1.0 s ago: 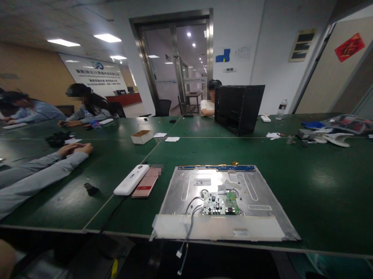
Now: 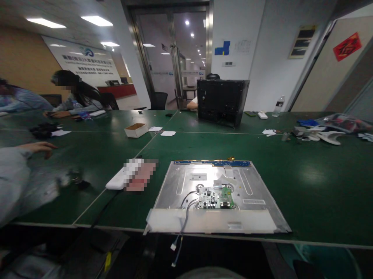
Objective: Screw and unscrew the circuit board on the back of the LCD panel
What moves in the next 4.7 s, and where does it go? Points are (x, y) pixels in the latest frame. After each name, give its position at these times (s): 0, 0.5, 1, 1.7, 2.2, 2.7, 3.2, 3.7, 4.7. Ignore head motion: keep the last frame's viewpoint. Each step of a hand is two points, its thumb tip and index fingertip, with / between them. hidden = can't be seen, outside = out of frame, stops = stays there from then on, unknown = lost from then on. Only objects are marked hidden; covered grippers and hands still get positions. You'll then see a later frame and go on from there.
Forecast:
orange and black screwdriver: hidden hidden (269, 207) (277, 205) (240, 183) (239, 178) (234, 173) (204, 173) (236, 194)

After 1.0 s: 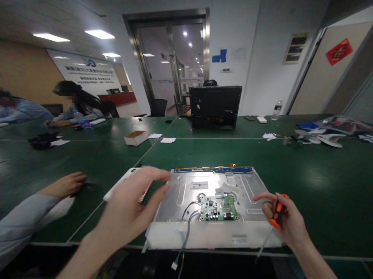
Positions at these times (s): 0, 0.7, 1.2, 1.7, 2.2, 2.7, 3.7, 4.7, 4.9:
orange and black screwdriver: (276, 219) (285, 216) (243, 191) (242, 186) (236, 180) (205, 181) (240, 204) (250, 212) (249, 220)
left hand: (162, 191)/(164, 183) (190, 204)/(190, 209) (197, 181)/(196, 183) (196, 184)/(196, 185) (198, 185)/(199, 187) (197, 186)/(199, 186) (199, 201)/(203, 200) (197, 207)/(204, 196) (198, 217)/(203, 194)
right hand: (274, 191)/(257, 200) (283, 191)/(268, 200) (238, 210)/(232, 182) (237, 191)/(236, 191) (232, 183)/(232, 185) (206, 185)/(203, 184) (235, 201)/(229, 201) (241, 216)/(237, 211) (238, 224)/(236, 210)

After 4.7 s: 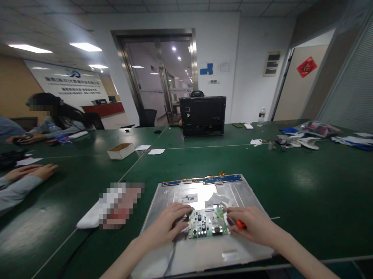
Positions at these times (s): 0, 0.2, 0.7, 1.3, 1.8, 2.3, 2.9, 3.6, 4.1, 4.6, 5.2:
silver LCD panel: (205, 218) (205, 218) (206, 218) (208, 210) (211, 207) stops
green circuit board with cables: (207, 222) (208, 222) (208, 222) (211, 215) (214, 211) stops
orange and black screwdriver: (241, 225) (241, 233) (240, 232) (240, 224) (242, 214) (231, 176) (225, 186) (226, 186) (225, 188) (206, 165) (203, 176)
left hand: (187, 225)/(194, 212) (188, 237)/(193, 210) (189, 234)/(195, 210) (194, 225)/(198, 205) (199, 219)/(201, 201) (192, 182)/(194, 184) (193, 192)/(193, 194) (197, 202)/(198, 204) stops
right hand: (232, 230)/(229, 225) (230, 240)/(228, 223) (229, 232)/(225, 221) (229, 221)/(227, 212) (232, 215)/(228, 209) (233, 159)/(223, 165) (226, 170)/(218, 181) (226, 169)/(219, 181) (224, 170)/(221, 184) (208, 165)/(207, 164) (200, 181)/(203, 166)

